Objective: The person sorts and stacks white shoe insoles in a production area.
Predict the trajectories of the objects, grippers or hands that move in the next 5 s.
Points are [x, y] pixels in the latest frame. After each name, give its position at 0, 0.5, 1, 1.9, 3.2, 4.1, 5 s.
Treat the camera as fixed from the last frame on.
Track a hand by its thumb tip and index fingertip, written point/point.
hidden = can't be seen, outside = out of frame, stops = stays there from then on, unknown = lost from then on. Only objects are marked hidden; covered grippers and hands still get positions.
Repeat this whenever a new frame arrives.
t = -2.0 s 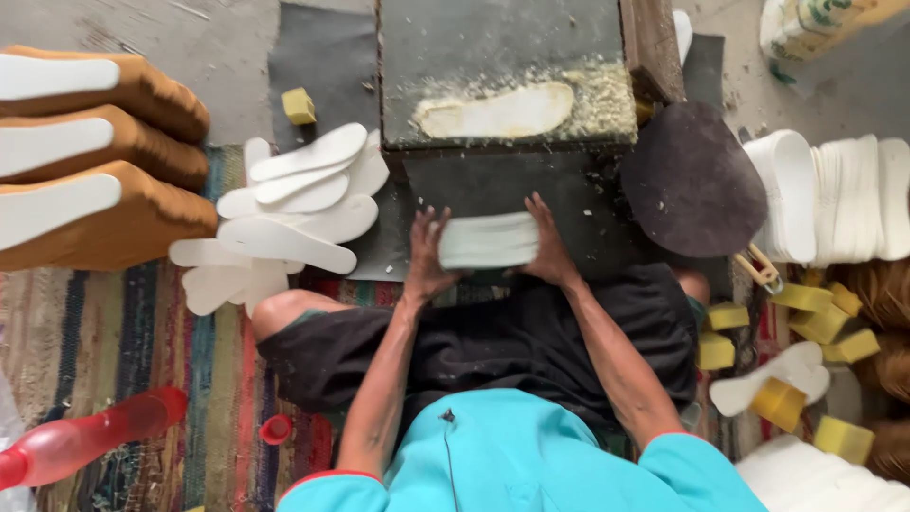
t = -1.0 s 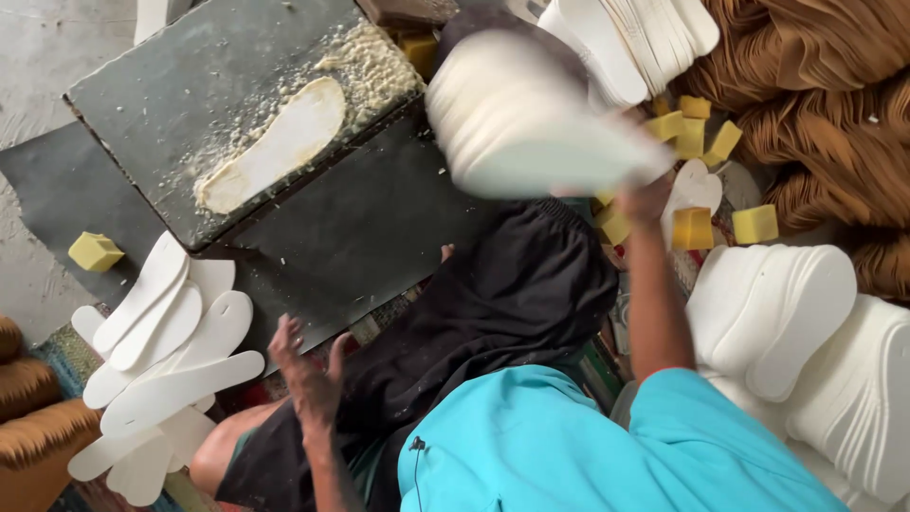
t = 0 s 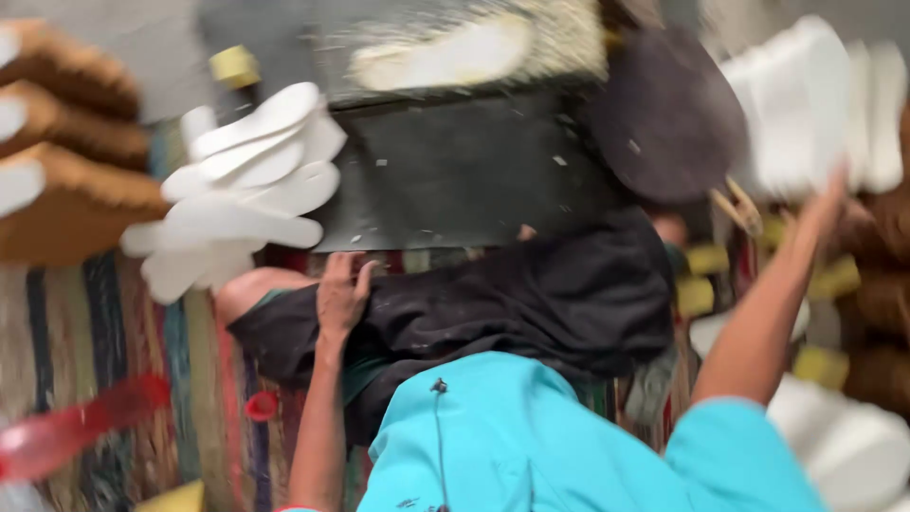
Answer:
stack of white insoles: [259, 125] [259, 125] [279, 118] [472, 238] [476, 235] [471, 228] [482, 242]
left hand: [372, 263]/[361, 257] [269, 170]/[250, 154] [274, 145]/[277, 107] [265, 210]/[207, 245] [258, 206]/[248, 186] [261, 205]/[232, 188] [417, 240]/[413, 227]
right hand: [840, 163]/[844, 178] [516, 233]/[533, 223] [512, 236]/[524, 233] [476, 235]/[472, 227] [480, 224]/[475, 219] [474, 222]/[460, 213] [494, 229]/[464, 211]

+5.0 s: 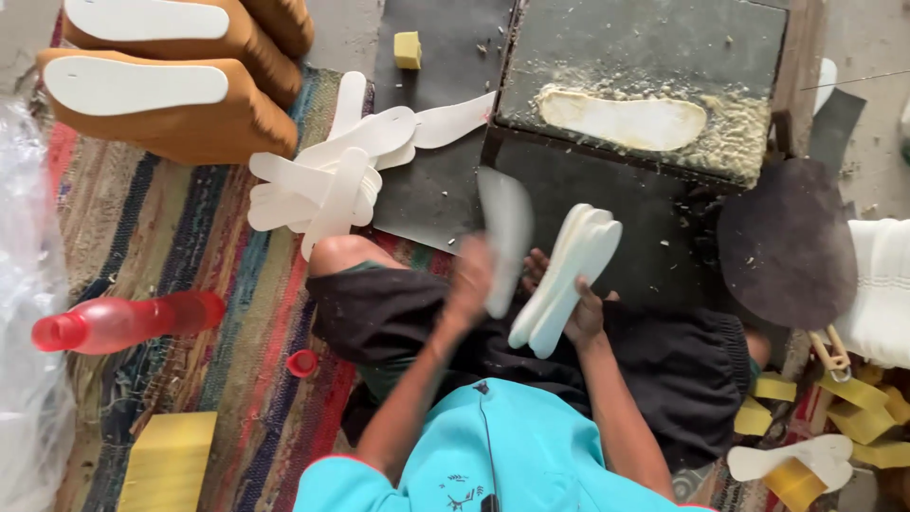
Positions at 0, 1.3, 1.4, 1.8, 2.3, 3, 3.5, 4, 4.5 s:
stack of white insoles: [566, 279] [566, 266] [579, 267] [573, 265] [572, 266] [574, 263] stops
left hand: [489, 257]/[489, 244] [431, 221]/[433, 210] [342, 184]/[344, 166] [325, 219]/[327, 182] [338, 207]/[348, 183] [305, 172]/[277, 148] [332, 194]/[341, 199] [354, 200]/[369, 186] [303, 188]/[306, 152]
right hand: [587, 270]/[552, 244] [572, 265]/[557, 250] [593, 261]/[564, 243] [589, 259]/[564, 243] [588, 263]/[572, 240] stops

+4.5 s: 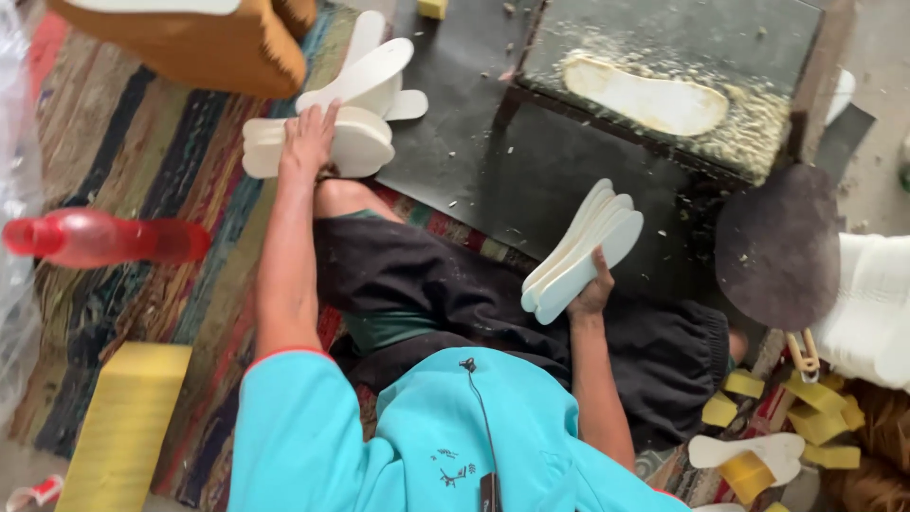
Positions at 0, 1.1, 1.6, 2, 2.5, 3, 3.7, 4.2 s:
stack of white insoles: [583, 252] [565, 258] [557, 211] [588, 236] [582, 236] [582, 238] [590, 259] [594, 263]
left hand: [325, 136]/[334, 98] [481, 179]/[476, 157] [550, 241]/[540, 175] [439, 141]/[450, 139] [335, 80]/[331, 45] [377, 142]/[340, 95] [431, 151]/[420, 134] [329, 93]/[312, 72]
right hand: [603, 250]/[591, 231] [583, 248]/[575, 232] [562, 222]/[577, 206] [570, 222]/[593, 219] [556, 229]/[611, 229] [560, 229]/[613, 229] [615, 274]/[591, 227] [619, 266]/[597, 232]

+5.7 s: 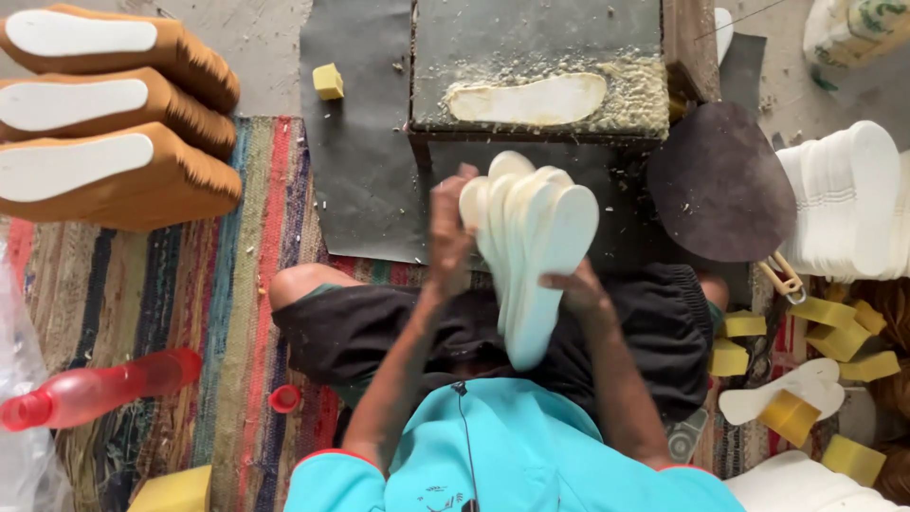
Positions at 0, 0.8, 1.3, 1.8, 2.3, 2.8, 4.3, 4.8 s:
stack of white insoles: [529, 249] [495, 226] [496, 222] [503, 227] [502, 232] [506, 231] [498, 236] [495, 232]
left hand: [475, 225]/[476, 182] [470, 254]/[457, 188] [471, 265]/[465, 188] [482, 260]/[472, 188] [482, 260]/[474, 195] [489, 268]/[465, 192] [478, 272]/[467, 209] [477, 255]/[469, 197]
right hand: [543, 283]/[539, 233] [519, 264]/[537, 186] [517, 263]/[545, 184] [512, 267]/[529, 202] [514, 269]/[528, 199] [517, 268]/[547, 202] [506, 270]/[530, 200] [500, 265]/[521, 206]

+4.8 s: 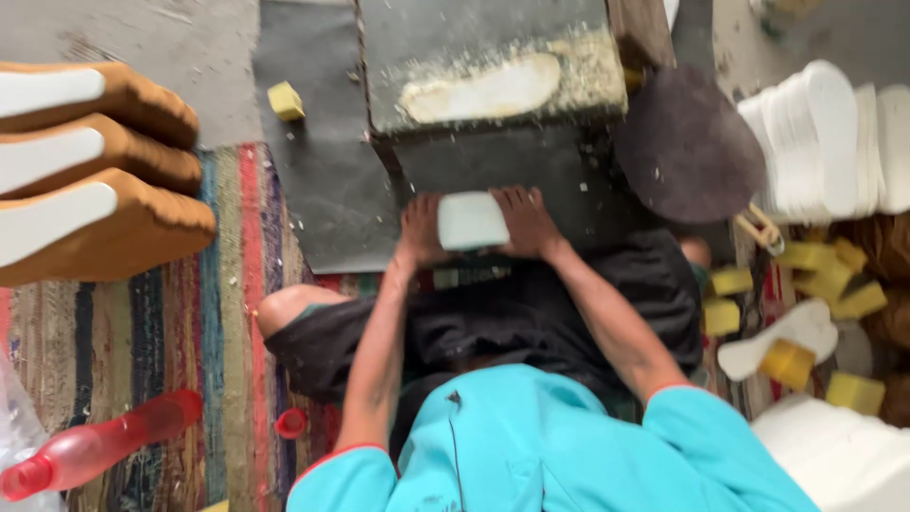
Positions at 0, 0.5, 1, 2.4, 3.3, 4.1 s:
stack of white insoles: [472, 220] [477, 249] [489, 249] [470, 227] [479, 60] [438, 101]
left hand: [459, 246]/[440, 190] [474, 255]/[471, 223] [457, 294]/[450, 244] [434, 262]/[423, 205] [433, 57]/[377, 66] [345, 304]/[316, 292]
right hand: [482, 253]/[493, 191] [484, 262]/[469, 254] [526, 254]/[534, 217] [505, 249]/[519, 188] [569, 44]/[600, 33] [536, 250]/[564, 250]

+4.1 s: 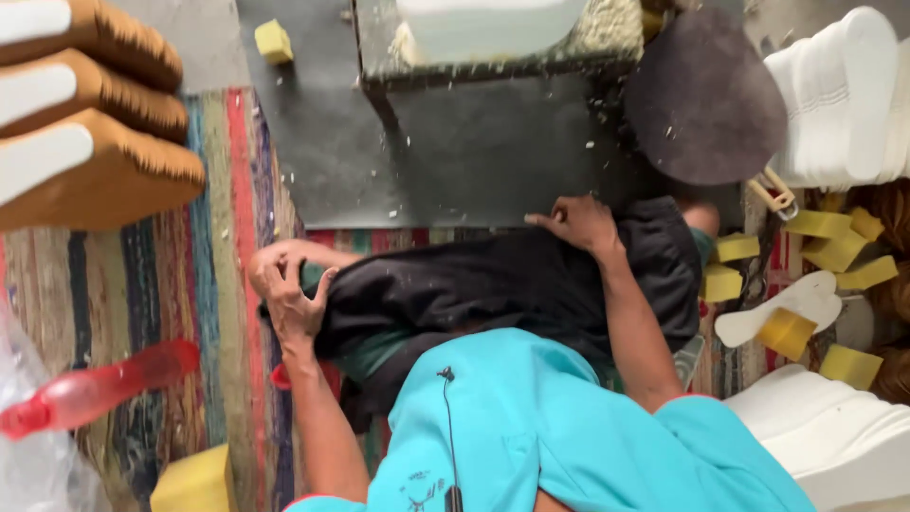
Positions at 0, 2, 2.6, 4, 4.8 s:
black cloth: [476, 287] [509, 459] [482, 279] [561, 230] [497, 241]
right hand: [532, 223]/[561, 224] [709, 378]/[710, 358] [562, 213]/[573, 203] [645, 230]/[675, 221] [525, 214]/[585, 187]

